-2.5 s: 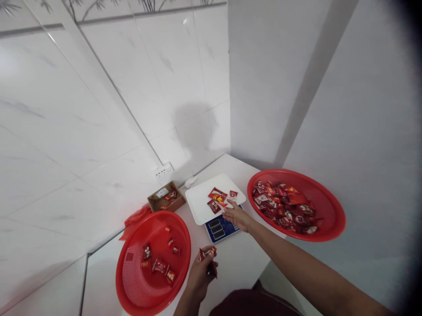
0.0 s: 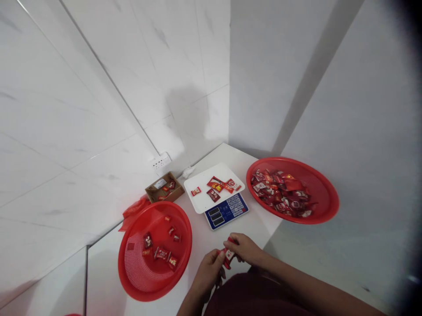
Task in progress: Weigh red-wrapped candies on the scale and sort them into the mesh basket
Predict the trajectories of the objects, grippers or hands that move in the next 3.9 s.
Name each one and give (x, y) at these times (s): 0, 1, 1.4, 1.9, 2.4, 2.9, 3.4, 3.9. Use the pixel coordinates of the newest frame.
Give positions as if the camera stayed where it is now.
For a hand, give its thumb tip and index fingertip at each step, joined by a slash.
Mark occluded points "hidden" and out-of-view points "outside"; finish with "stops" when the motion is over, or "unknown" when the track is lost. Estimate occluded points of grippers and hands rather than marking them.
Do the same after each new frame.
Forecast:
red candy with white label: (229, 253) (223, 249) (232, 235) (232, 236) (233, 236) (234, 232) (235, 215) (235, 202)
red and black candy: hidden (217, 272) (208, 253) (212, 254) (211, 251) (210, 253) (208, 254) (207, 254)
left hand: (224, 249)/(226, 263) (218, 247)/(224, 255) (208, 256)/(205, 240) (212, 256)/(207, 241) (210, 249)/(208, 243) (208, 247)/(207, 246) stops
right hand: (223, 242)/(230, 247) (225, 243)/(228, 250) (235, 230)/(238, 238) (235, 231)/(238, 238) (235, 232)/(238, 238) (236, 229)/(238, 235) (237, 214)/(238, 217) (237, 203)/(238, 205)

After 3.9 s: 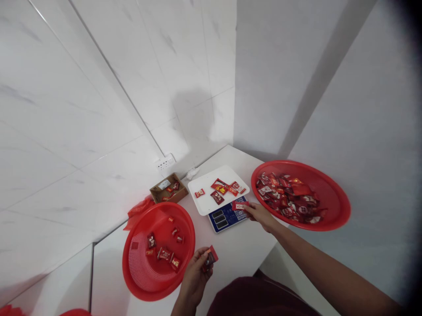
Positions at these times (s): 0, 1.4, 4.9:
red mesh basket: (159, 251) (159, 251) (91, 309)
red candy with white label: (239, 205) (236, 200) (231, 176)
left hand: (208, 251)/(207, 249) (205, 250)/(205, 250) (120, 308)/(138, 274)
right hand: (241, 206)/(242, 208) (236, 199)/(238, 201) (240, 206)/(237, 196)

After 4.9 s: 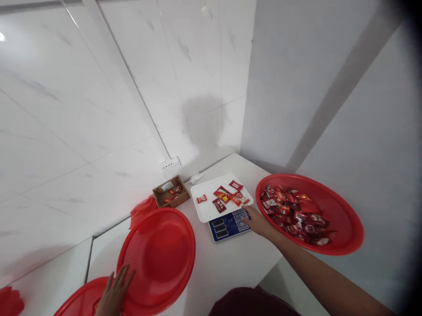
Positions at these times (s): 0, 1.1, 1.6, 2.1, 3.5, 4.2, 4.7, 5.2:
red mesh basket: (84, 302) (106, 282) stops
red mesh basket: (157, 261) hidden hidden hidden hidden hidden hidden (159, 240)
dark red candy: (219, 205) (219, 205) (219, 205) (217, 202) (177, 253) (177, 253) (177, 253) hidden
red and white candy: (235, 200) hidden (210, 210) (174, 267) stops
small red candy: (201, 199) (201, 199) (201, 199) (201, 199) (198, 198) (180, 239) stops
red candy with white label: (236, 185) (236, 185) (236, 185) (236, 185) (236, 185) (233, 183) (198, 217) hidden
right hand: (242, 216)/(239, 206) (234, 200)/(232, 193) (219, 208)/(216, 205) (219, 206)/(215, 203) (204, 209)/(196, 204) (232, 193)/(228, 186) (200, 223)/(195, 213) (273, 214)/(272, 207)

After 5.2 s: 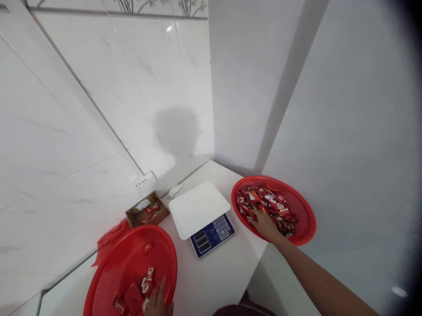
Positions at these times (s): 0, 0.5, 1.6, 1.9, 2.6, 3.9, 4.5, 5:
red mesh basket: (132, 276) (131, 292) stops
red candy with silver label: hidden (228, 223) (199, 204) stops
red packet with gold emblem: hidden hidden hidden hidden (270, 209) (211, 255) (207, 257) (210, 263)
maroon and white candy: hidden hidden hidden hidden hidden (190, 259) (186, 261) (194, 275)
left hand: (169, 295)/(168, 278) (208, 259)/(206, 249) (191, 282)/(192, 279) (192, 280)/(193, 278) (197, 282)/(197, 279) (196, 261)/(193, 252) (189, 258)/(186, 251) (205, 268)/(208, 273)
right hand: (248, 218)/(247, 211) (233, 226)/(231, 229) (250, 214)/(252, 205) (266, 216)/(266, 212) (271, 213)/(270, 207) (219, 248)/(211, 246) (212, 244)/(214, 247) (213, 251)/(219, 256)

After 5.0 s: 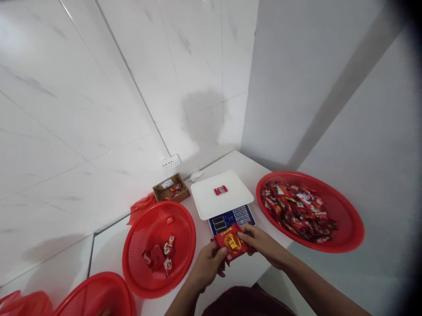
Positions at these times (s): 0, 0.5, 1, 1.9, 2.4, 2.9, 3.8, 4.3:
red packet with gold emblem: (231, 242) (228, 242) (207, 198) stops
maroon and white candy: (216, 248) (215, 265) (211, 250) (229, 262) (227, 181) stops
red packet with cream edges: hidden hidden hidden hidden hidden hidden (259, 231) (223, 257)
left hand: (227, 245)/(228, 250) (214, 243)/(219, 253) (218, 251)/(201, 234) (224, 262)/(223, 265) (217, 267)/(217, 263) (215, 267)/(215, 263) (233, 249)/(229, 237) (219, 251)/(219, 244)
right hand: (236, 232)/(241, 238) (235, 231)/(242, 238) (218, 217)/(217, 218) (234, 257)/(238, 261) (235, 214)/(235, 213) unknown

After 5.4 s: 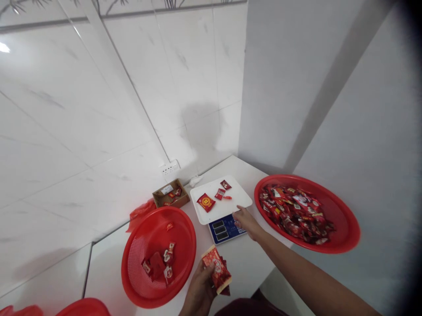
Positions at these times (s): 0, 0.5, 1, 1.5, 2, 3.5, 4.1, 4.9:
red packet with cream edges: (217, 269) (231, 278) (226, 279) (226, 287) (219, 277) (229, 275) (244, 294) (289, 230)
slim red candy: hidden hidden (225, 254) (226, 264) (231, 220) (229, 203) stops
left hand: (214, 261)/(216, 256) (231, 270)/(221, 251) (225, 262)/(229, 269) (227, 266)/(230, 275) (222, 268)/(222, 274) (220, 260)/(216, 261) (201, 265)/(207, 269) (135, 313)/(142, 305)
right hand: (231, 212)/(232, 207) (230, 270)/(227, 270) (229, 250)/(232, 251) (229, 258)/(232, 260) (234, 222)/(237, 222) (222, 263)/(218, 260) (237, 277)/(232, 275) (279, 224)/(275, 220)

